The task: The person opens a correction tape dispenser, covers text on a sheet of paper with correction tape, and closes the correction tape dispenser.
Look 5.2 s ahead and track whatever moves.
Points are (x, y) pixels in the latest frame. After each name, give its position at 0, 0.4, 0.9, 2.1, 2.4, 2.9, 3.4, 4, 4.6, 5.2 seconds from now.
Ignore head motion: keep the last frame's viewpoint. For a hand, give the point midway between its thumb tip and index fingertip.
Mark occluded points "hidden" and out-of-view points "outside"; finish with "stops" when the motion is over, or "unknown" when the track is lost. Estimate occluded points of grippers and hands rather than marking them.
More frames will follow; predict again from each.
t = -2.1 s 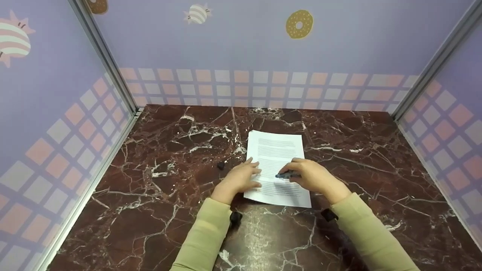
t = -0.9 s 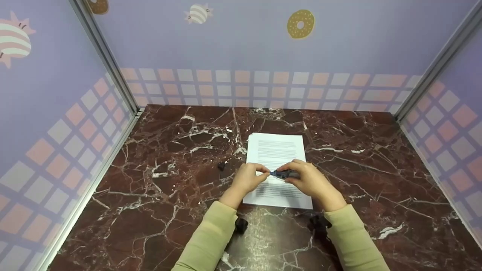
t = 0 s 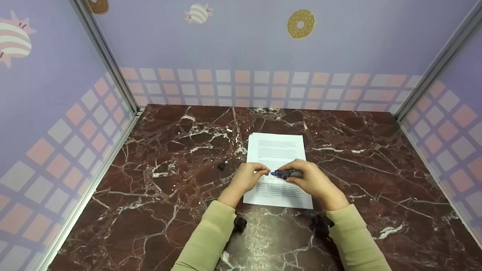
blue correction tape dispenser: (287, 174) (295, 175) (293, 179) (296, 180) (297, 180) (299, 180) (302, 180) (305, 180) (307, 181) (310, 181)
left hand: (266, 168) (262, 175) (259, 182) stops
right hand: (280, 173) (288, 174) (286, 178) (290, 179) (291, 179) (293, 179) (296, 179) (300, 179) (303, 180) (307, 180)

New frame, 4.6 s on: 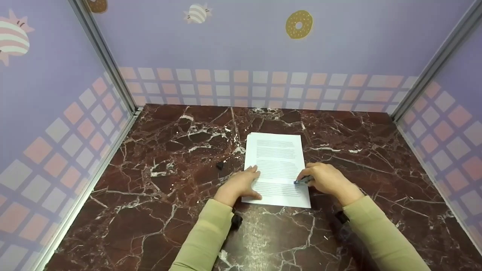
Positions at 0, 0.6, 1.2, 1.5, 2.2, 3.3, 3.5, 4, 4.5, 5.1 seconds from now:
blue correction tape dispenser: (305, 180) (308, 180) (311, 180) (311, 180) (312, 177) (278, 176) (271, 176) (266, 178) stops
right hand: (301, 179) (305, 179) (307, 179) (308, 178) (308, 176) (272, 174) (266, 174) (261, 177) stops

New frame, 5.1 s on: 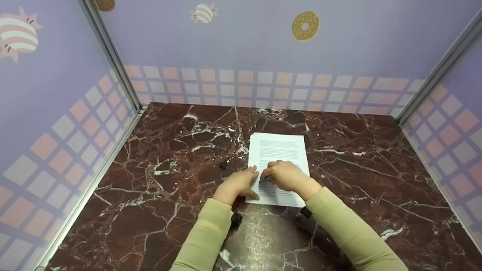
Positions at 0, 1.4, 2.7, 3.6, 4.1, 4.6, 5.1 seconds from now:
blue correction tape dispenser: (269, 179) (274, 179) (278, 180) (281, 180) stops
right hand: (265, 178) (270, 179) (274, 179) (276, 179) (277, 179) stops

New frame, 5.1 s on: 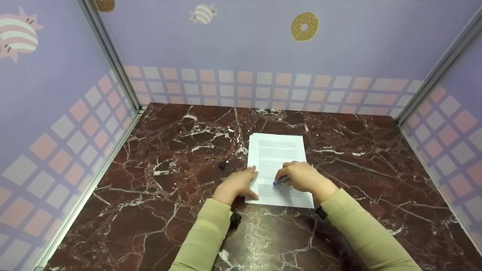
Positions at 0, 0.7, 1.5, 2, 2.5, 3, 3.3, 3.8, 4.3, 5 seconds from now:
blue correction tape dispenser: (283, 180) (287, 180) (289, 181) (291, 180) (292, 180) (295, 181) (296, 180) (298, 181) (300, 180) (302, 181)
right hand: (280, 179) (282, 179) (285, 179) (287, 179) (288, 179) (291, 179) (292, 179) (294, 179) (296, 180) (299, 179)

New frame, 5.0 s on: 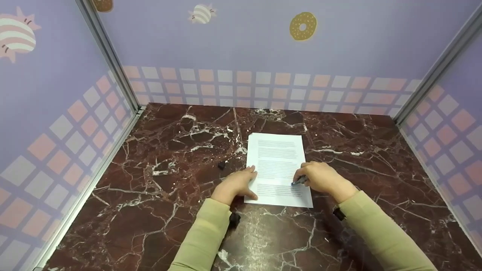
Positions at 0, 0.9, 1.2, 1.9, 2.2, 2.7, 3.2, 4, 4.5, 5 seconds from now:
blue correction tape dispenser: (301, 181) (304, 181) (305, 181) (307, 181) (308, 180) (310, 181) (310, 181) (312, 181) (313, 181) (316, 181)
right hand: (298, 179) (300, 180) (300, 180) (303, 179) (304, 179) (307, 179) (307, 179) (310, 179) stops

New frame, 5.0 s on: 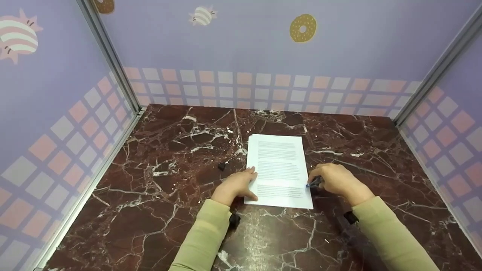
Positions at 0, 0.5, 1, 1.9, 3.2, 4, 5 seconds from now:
blue correction tape dispenser: (316, 182) (318, 181) (317, 179) (303, 175) (287, 181) stops
small dark dispenser cap: (221, 166) (221, 166) (221, 166) (221, 166) (221, 165) (224, 167) (246, 163)
right hand: (313, 180) (314, 179) (312, 179) (296, 174) (277, 175) stops

